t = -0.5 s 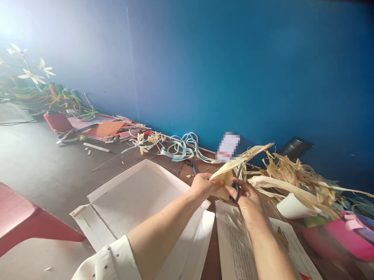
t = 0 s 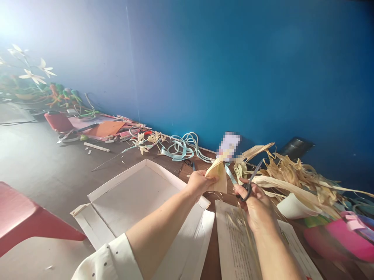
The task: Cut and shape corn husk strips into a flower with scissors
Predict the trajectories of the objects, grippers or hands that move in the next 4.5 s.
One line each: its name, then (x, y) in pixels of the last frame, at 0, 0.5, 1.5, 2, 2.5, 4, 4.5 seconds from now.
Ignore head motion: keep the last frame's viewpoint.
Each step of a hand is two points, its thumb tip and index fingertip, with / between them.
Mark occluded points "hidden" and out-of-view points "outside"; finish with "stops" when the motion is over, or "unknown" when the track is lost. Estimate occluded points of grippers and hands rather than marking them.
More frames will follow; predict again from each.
black-handled scissors: (249, 184) (243, 186) (222, 194) (224, 192) (224, 192) (226, 193) (227, 193)
broad tapered corn husk piece: (219, 173) (221, 175) (202, 159) (207, 164) stops
left hand: (223, 178)/(219, 177) (225, 179)/(220, 180) (206, 161)/(206, 158) (213, 167)/(210, 166) (214, 168)/(211, 166) (213, 167)/(211, 163) (213, 165)/(211, 162)
right hand: (234, 186)/(241, 180) (230, 188)/(236, 182) (220, 193)/(214, 188) (221, 190)/(215, 186) (221, 191)/(215, 186) (220, 192)/(221, 199) (221, 194)/(217, 190)

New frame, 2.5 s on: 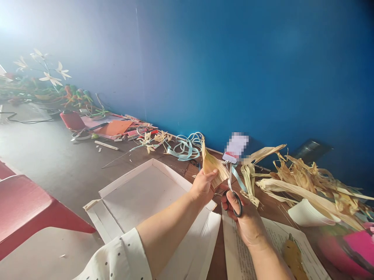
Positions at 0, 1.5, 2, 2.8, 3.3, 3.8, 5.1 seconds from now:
black-handled scissors: (231, 194) (234, 196) (235, 195) (236, 197) stops
right hand: (228, 193)/(222, 187) (227, 194)/(228, 201) (228, 196)/(224, 192) (228, 199)/(225, 194) (227, 201)/(225, 195) (231, 198)/(226, 194) (230, 198)/(227, 196)

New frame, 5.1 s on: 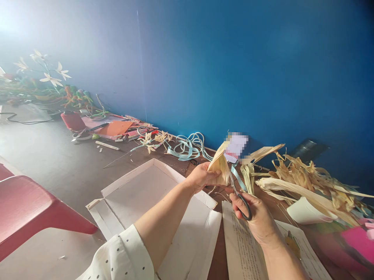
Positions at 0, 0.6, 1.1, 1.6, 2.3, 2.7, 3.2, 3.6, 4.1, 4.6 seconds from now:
black-handled scissors: (238, 196) (237, 197) (236, 196) (236, 197) (236, 197) (236, 196) (237, 196) (237, 196) (233, 198) (229, 199)
left hand: (224, 172)/(220, 169) (221, 169)/(216, 168) (219, 168)/(216, 168) (219, 167)/(216, 167) (221, 170)/(217, 168) (225, 172)/(217, 171) (223, 173)/(217, 173) (223, 173)/(217, 173) (221, 169)/(214, 170) (218, 165)/(212, 166)
right hand: (230, 196)/(227, 194) (229, 198)/(227, 197) (227, 200)/(236, 211) (227, 199)/(228, 202) (228, 199)/(225, 196) (229, 197)/(225, 193) (231, 197)/(225, 194) (229, 196)/(225, 195) (227, 198)/(222, 193) (224, 198)/(218, 193)

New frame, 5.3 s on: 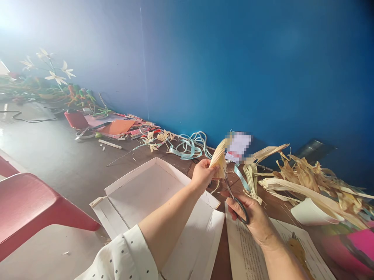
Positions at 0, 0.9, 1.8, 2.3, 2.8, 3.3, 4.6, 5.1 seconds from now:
broad tapered corn husk piece: (219, 159) (218, 157) (218, 157) (217, 156) (220, 159) (222, 162) (222, 166) (223, 169)
left hand: (220, 164)/(215, 165) (219, 164)/(214, 165) (220, 163)/(213, 165) (221, 164)/(215, 164) (225, 165)/(218, 165) (227, 168)/(221, 168) (229, 171)/(226, 169) (231, 171)/(228, 170)

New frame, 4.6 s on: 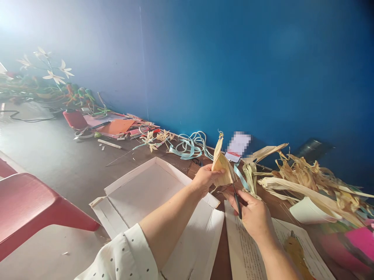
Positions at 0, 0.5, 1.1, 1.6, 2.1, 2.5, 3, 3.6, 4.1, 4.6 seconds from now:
black-handled scissors: (237, 198) (237, 198) (239, 198) (239, 198) (243, 199) stops
broad tapered corn husk piece: (221, 166) (222, 168) (224, 169) (225, 168) (230, 172) stops
left hand: (229, 170)/(226, 168) (231, 171)/(227, 169) (231, 172)/(229, 172) (229, 172)/(226, 171) (234, 176)/(232, 176) stops
right hand: (226, 196)/(227, 195) (227, 195)/(228, 195) (228, 194)/(228, 195) (229, 195)/(229, 191) (231, 195)/(234, 198) (232, 194)/(238, 202) (233, 195)/(237, 203) (231, 194)/(236, 199) (232, 195)/(236, 198) (233, 193)/(238, 202)

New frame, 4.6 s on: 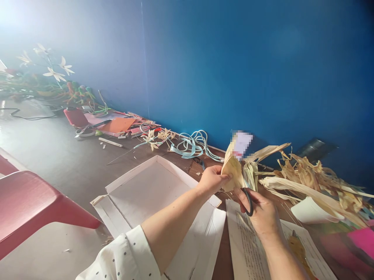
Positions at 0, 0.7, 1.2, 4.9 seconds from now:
broad tapered corn husk piece: (232, 171) (229, 169) (234, 177) (251, 174)
left hand: (233, 176)/(232, 175) (229, 174)/(229, 174) (231, 183)/(227, 184) (234, 198)/(237, 197)
right hand: (235, 192)/(240, 202) (238, 189)/(239, 189) unknown

